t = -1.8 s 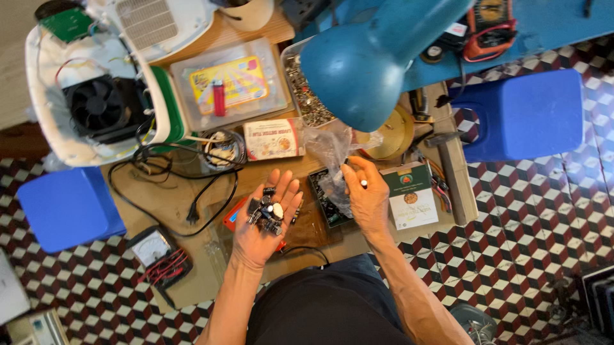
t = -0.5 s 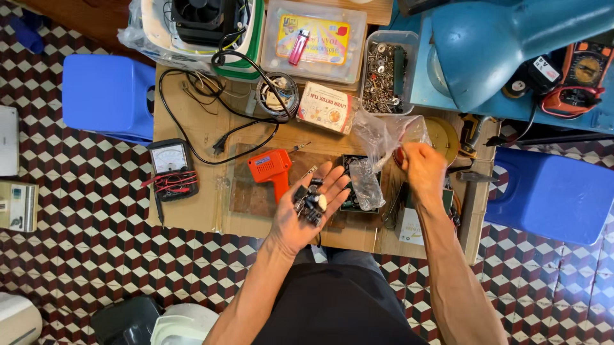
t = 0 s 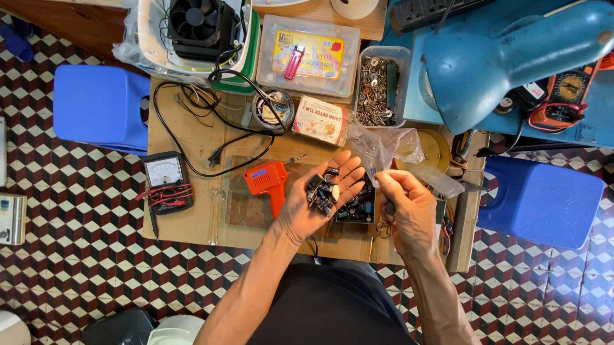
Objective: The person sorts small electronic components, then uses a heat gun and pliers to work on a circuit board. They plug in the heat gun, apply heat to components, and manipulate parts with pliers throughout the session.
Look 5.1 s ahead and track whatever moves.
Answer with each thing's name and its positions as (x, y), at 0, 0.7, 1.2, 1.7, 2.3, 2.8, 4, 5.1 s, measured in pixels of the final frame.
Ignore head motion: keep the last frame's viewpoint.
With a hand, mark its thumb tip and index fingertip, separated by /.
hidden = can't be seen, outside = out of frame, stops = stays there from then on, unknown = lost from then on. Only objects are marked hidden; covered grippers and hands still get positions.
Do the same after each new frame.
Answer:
handful of black capacitors: (322, 192) (335, 186) (334, 190) (333, 195) (334, 197) (333, 197) (220, 225) (317, 172)
left hand: (323, 163)/(346, 154) (342, 156)/(368, 154) (341, 160)/(367, 158) (341, 165)/(365, 164) (341, 168)/(363, 168) (340, 168)/(363, 166) (212, 199)/(228, 184) (315, 141)/(343, 134)
right hand: (384, 178)/(377, 178) (366, 169)/(364, 163) (383, 171)/(369, 173) (379, 176)/(368, 177) (383, 176)/(371, 178) (383, 175)/(370, 176) (303, 177)/(302, 181) (335, 186)/(340, 175)

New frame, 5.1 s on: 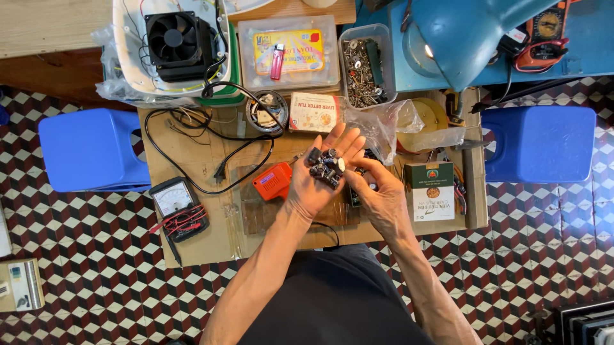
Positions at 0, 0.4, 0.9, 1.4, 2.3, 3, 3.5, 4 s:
handful of black capacitors: (325, 167) (343, 162) (342, 158) (340, 159) (342, 153) (336, 162) (339, 159) (340, 158)
left hand: (317, 137)/(342, 125) (335, 131)/(362, 118) (337, 127)/(364, 117) (338, 127)/(367, 117) (336, 125)/(361, 112) (337, 135)/(362, 130) (335, 128)/(363, 123) (337, 128)/(365, 122)
right hand: (347, 175)/(349, 164) (361, 158)/(356, 159) (371, 145)/(376, 134) (355, 160)/(355, 148) (385, 143)/(377, 147) (351, 147)/(350, 131) (383, 133)/(373, 143) (384, 139)/(374, 148)

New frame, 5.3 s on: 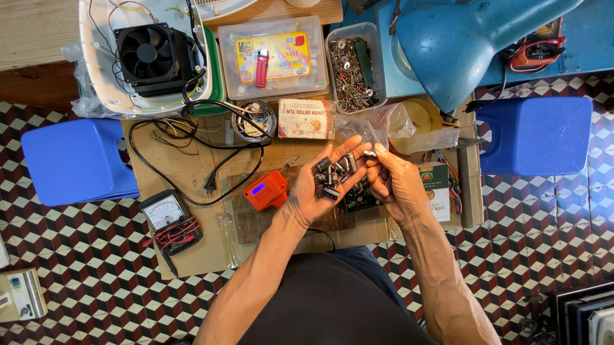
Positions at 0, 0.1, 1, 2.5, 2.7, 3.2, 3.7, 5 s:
handful of black capacitors: (332, 175) (332, 176) (315, 198) (231, 238) (236, 239) (275, 211) (284, 208) (334, 195)
left hand: (328, 144)/(357, 139) (328, 144)/(357, 140) (310, 172)/(329, 168) (221, 217)/(234, 207) (226, 215)/(240, 205) (265, 187)/(278, 179) (273, 180)/(287, 172) (305, 206)/(301, 184)
right hand: (385, 147)/(371, 162) (383, 148)/(370, 163) (340, 185)/(334, 190) (283, 218)/(291, 205) (296, 201)/(297, 194) (319, 211)/(317, 204) (353, 193)/(334, 185) (354, 174)/(337, 168)

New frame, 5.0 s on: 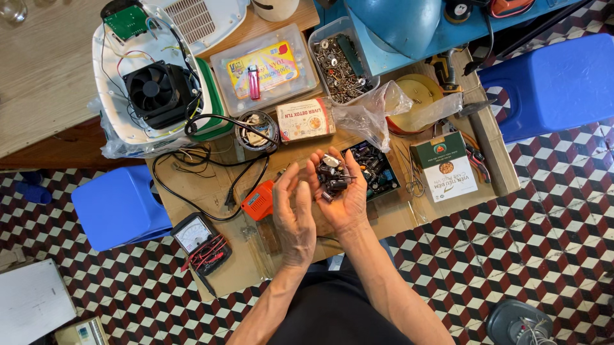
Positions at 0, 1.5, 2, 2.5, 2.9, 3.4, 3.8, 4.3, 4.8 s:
clear plastic bag: (370, 113) (346, 131) (305, 183) (292, 194) (299, 203) (290, 110) (290, 104) stops
handful of black capacitors: (333, 175) (406, 174) (339, 220) (303, 203) (303, 203) (301, 109) (302, 103) stops
left hand: (303, 188)/(296, 169) (318, 124)/(317, 140) (281, 195)/(284, 174) (281, 216)/(278, 191) (240, 203)/(239, 184) (264, 107)/(261, 94) (247, 141)/(239, 127) (333, 195)/(319, 180) (321, 193)/(326, 195)
right hand: (352, 153)/(333, 151) (428, 144)/(409, 144) (344, 192)/(327, 199) (304, 183)/(291, 186) (319, 180)/(308, 177) (301, 89)/(308, 100) (377, 178)/(376, 175) (400, 266)/(402, 262) (454, 179)/(467, 154)

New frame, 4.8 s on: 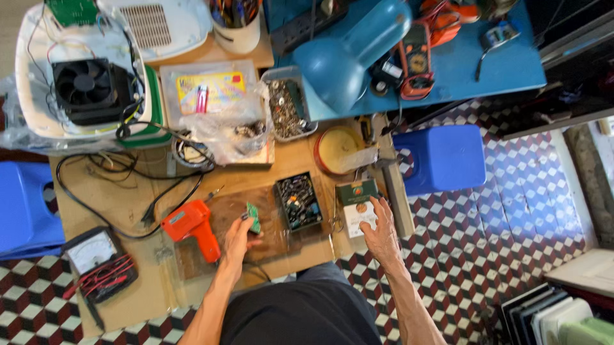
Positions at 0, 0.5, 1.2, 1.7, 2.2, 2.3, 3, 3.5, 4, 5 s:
small green circuit board: (252, 218) (259, 226) (243, 226) stops
orange soldering heat gun: (189, 223) (189, 223) (189, 223) (171, 222) (219, 276) (226, 278) (231, 282) (269, 250) (306, 212) (282, 209)
red-handled needle-nose pliers: (388, 207) (388, 207) (388, 207) (388, 207) (388, 207) (388, 207) (388, 207) (388, 207) (382, 193) (361, 192)
left hand: (249, 222)/(254, 223) (253, 230)/(263, 226) (214, 251)/(184, 256) (207, 220)/(205, 226) (263, 279)/(257, 266) (263, 279)/(265, 264) (267, 296)/(257, 273) (233, 279)/(249, 238) (285, 235)/(268, 219) (281, 236)/(251, 209)
right hand: (364, 217)/(375, 196) (432, 80)/(436, 71) (350, 212)/(346, 205) (305, 284)/(304, 278) (309, 225)/(282, 228) (322, 230)/(292, 232) (313, 232)/(298, 234) (346, 214)/(327, 215) (383, 207)/(389, 197) (357, 205)/(345, 195)

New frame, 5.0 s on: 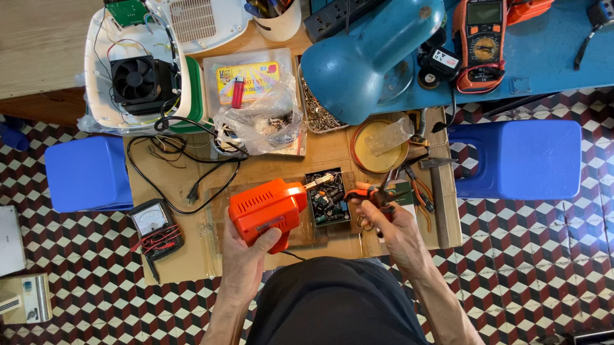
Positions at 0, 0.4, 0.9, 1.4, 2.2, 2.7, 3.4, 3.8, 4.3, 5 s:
orange soldering heat gun: (266, 211) (268, 230) (265, 226) (270, 232) (269, 226) (279, 240) (259, 235) (269, 245) (273, 248) (276, 242)
red-handled needle-nose pliers: (377, 195) (361, 208) (351, 213) (351, 211) (354, 206) (355, 201) (359, 214) (366, 216) (361, 208) (358, 205)
left hand: (277, 231)/(258, 199) (282, 258)/(253, 220) (280, 254)/(251, 219) (288, 259)/(254, 222) (242, 215)/(272, 218) (254, 223)/(290, 232) (276, 258)/(250, 230) (292, 268)/(255, 235) (295, 270)/(257, 236) (295, 263)/(260, 230)
right hand: (370, 208)/(362, 194) (351, 215)/(345, 215) (342, 226)/(342, 214) (340, 222)/(338, 222) (341, 209)/(349, 198) (351, 203)/(352, 190) (347, 229)/(348, 235) (355, 229)/(353, 236) (354, 223)/(356, 226) (348, 220)/(352, 224)

